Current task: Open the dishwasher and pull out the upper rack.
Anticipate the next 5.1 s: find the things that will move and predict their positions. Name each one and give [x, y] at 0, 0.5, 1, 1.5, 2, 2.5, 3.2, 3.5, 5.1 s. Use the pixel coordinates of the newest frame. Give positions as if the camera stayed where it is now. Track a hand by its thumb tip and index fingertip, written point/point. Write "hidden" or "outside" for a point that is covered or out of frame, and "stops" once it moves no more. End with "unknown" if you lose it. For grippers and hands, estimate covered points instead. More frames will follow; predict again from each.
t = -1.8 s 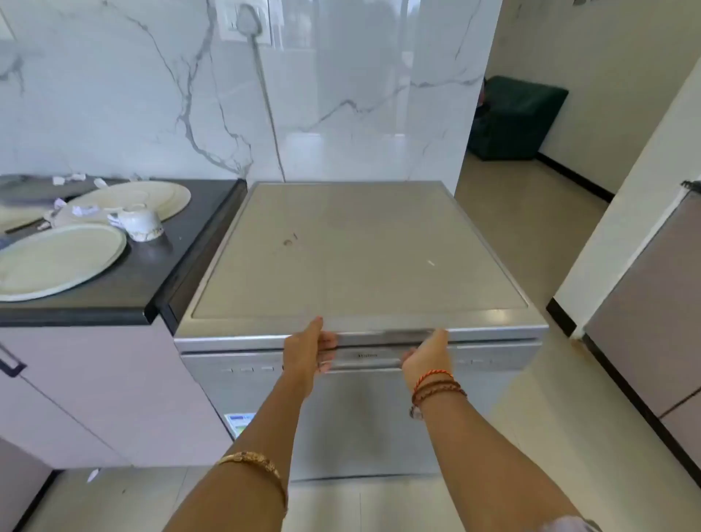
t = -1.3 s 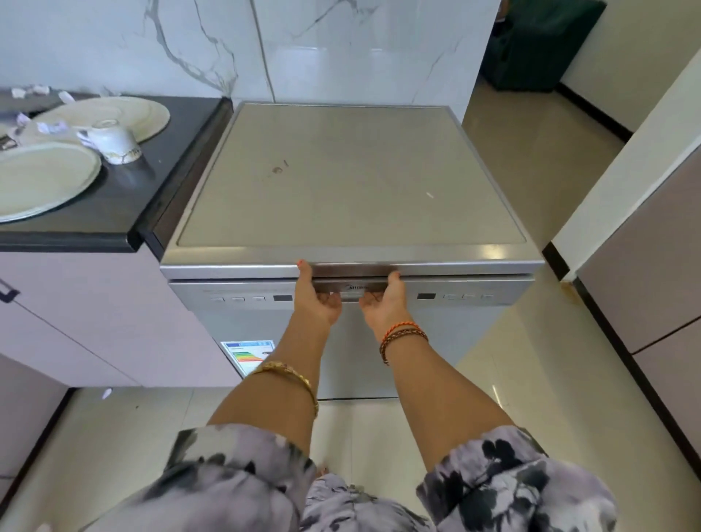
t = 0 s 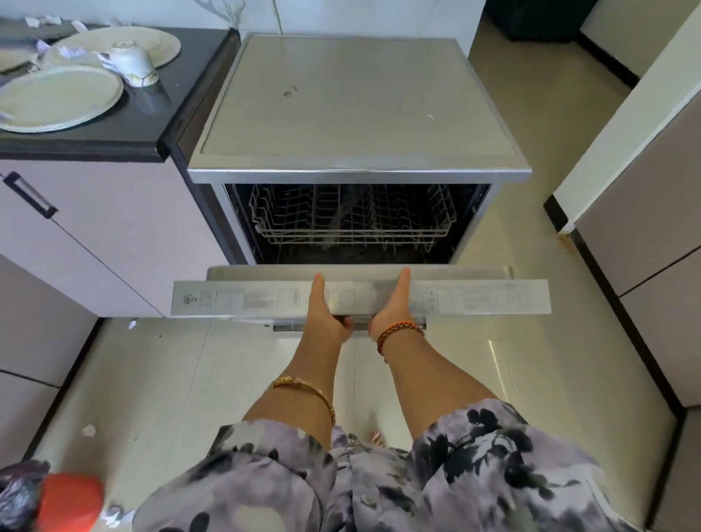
stainless steel dishwasher door: [359, 296] [359, 349] [357, 389] [355, 415] [354, 406] stops
left hand: [331, 270]/[342, 293] [331, 365]/[339, 386] [328, 477]/[329, 477] outside outside outside [281, 508]/[289, 517] [221, 455]/[232, 465] unknown

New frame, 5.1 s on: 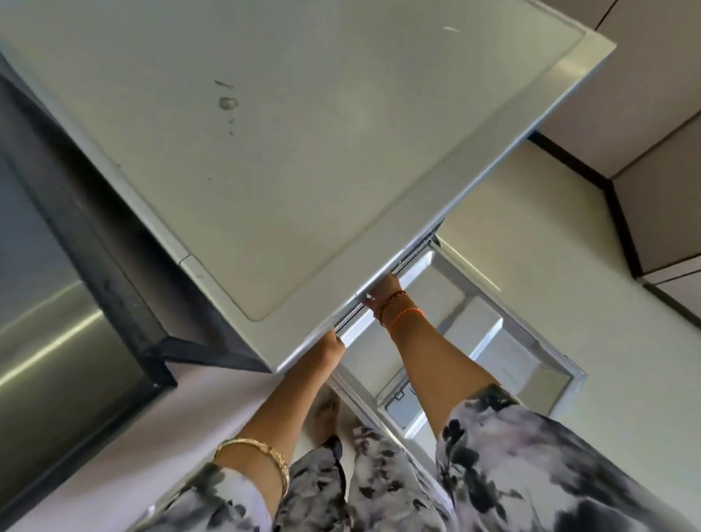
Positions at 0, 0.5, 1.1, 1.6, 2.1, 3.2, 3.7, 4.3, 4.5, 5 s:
upper wire dishwasher rack: hidden [403, 261] [427, 275] [428, 275] [423, 280] [483, 329] [477, 335] [544, 400] stops

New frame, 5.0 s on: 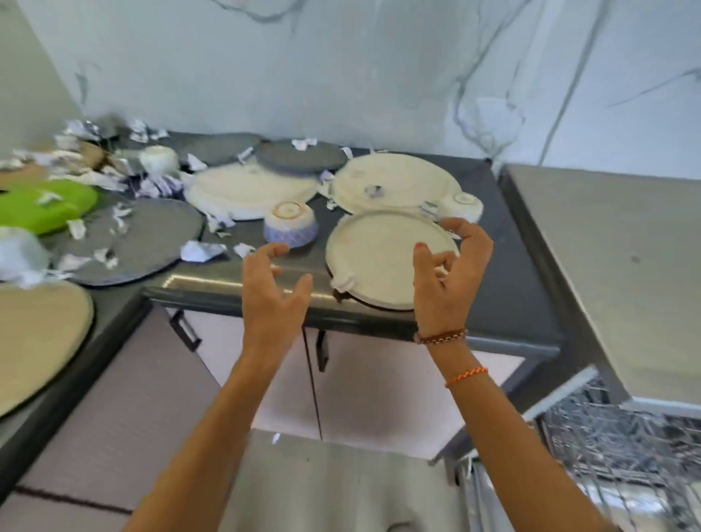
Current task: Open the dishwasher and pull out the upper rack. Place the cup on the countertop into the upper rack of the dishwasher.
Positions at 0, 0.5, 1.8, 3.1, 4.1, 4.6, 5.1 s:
white cup with dark markings: [461, 210] [461, 210] [284, 140] [252, 92] outside outside outside
small white cup: [160, 162] [160, 162] [160, 162] [199, 93] outside outside [680, 445]
left hand: [308, 271]/[291, 244] [302, 222]/[284, 195] [230, 190]/[208, 174] [218, 101]/[213, 85] outside outside [675, 469]/[680, 427]
right hand: [420, 243]/[440, 225] [353, 222]/[371, 200] [264, 162]/[276, 130] [248, 108]/[273, 79] outside outside outside

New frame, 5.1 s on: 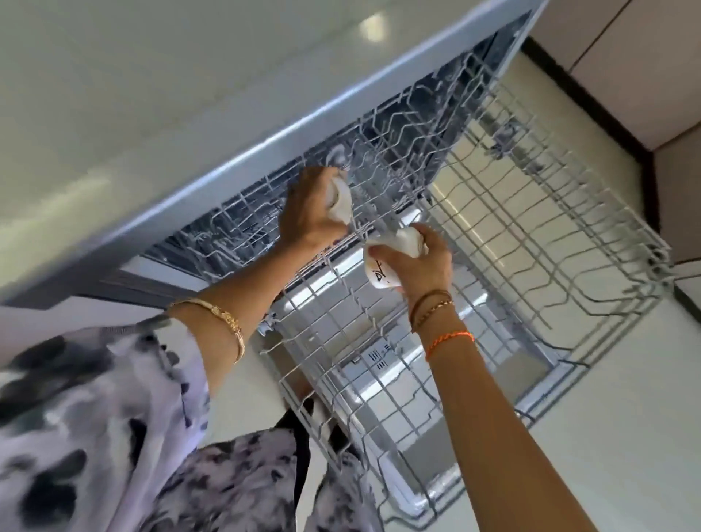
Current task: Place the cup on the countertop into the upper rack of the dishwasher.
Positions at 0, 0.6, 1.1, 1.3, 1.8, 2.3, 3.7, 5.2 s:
white cup with dark markings: [393, 258] [360, 250] [345, 236] [332, 233] [327, 237] [328, 236] [327, 227] [327, 227]
small white cup: [337, 202] [314, 192] [312, 199] [307, 197] stops
left hand: [346, 229]/[337, 176] [317, 215]/[310, 163] [319, 230]/[305, 171] [317, 223]/[295, 170] [320, 220]/[299, 176] [306, 218]/[293, 173] unknown
right hand: [361, 241]/[402, 222] [341, 255]/[364, 216] [332, 258]/[335, 209] [328, 252]/[316, 204] [328, 260]/[308, 214] [337, 252]/[313, 205] unknown

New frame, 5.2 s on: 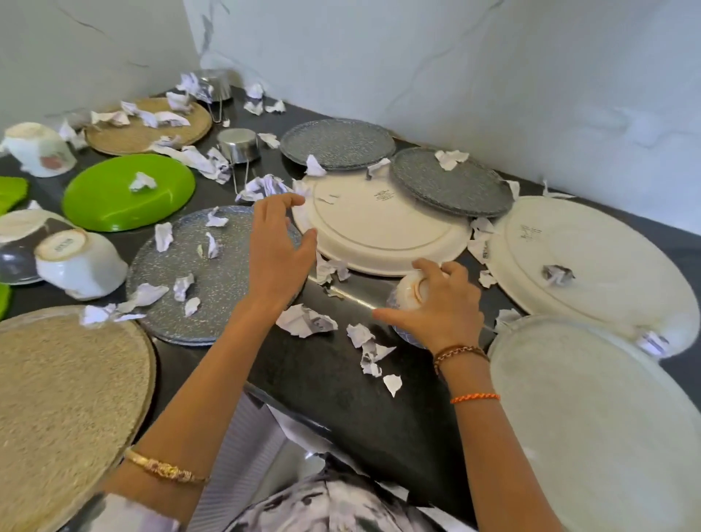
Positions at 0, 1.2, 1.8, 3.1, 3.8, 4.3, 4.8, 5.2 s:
blue patterned bowl: [414, 305] [208, 225] [298, 218] hidden outside outside outside outside
dark bowl with white base: [24, 243] [25, 250] [127, 107] outside outside outside outside outside
left hand: [314, 227]/[303, 199] [88, 232]/[43, 216] [211, 81]/[205, 66] outside outside outside outside outside
right hand: [374, 308]/[411, 261] [145, 193]/[185, 188] [293, 161]/[304, 180] unknown

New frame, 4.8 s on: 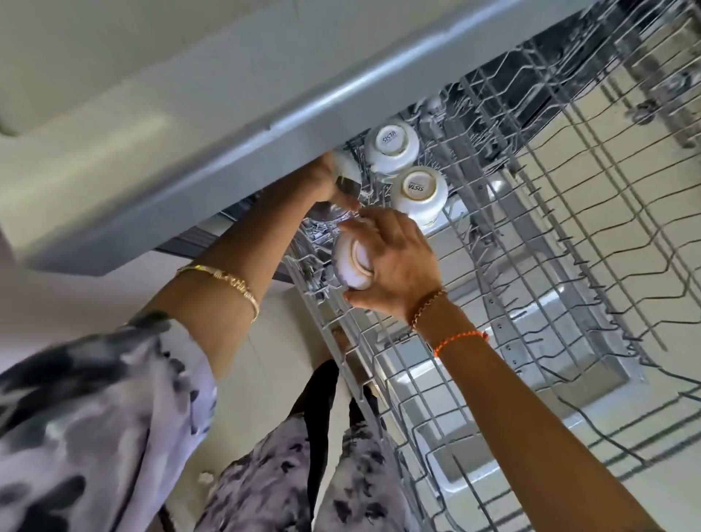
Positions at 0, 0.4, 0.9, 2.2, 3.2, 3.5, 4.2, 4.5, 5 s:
left hand: [354, 202]/[348, 162] [348, 178]/[340, 178] [349, 139]/[340, 126] unknown
right hand: [345, 296]/[343, 218] [337, 279]/[324, 211] [349, 296]/[344, 213] unknown

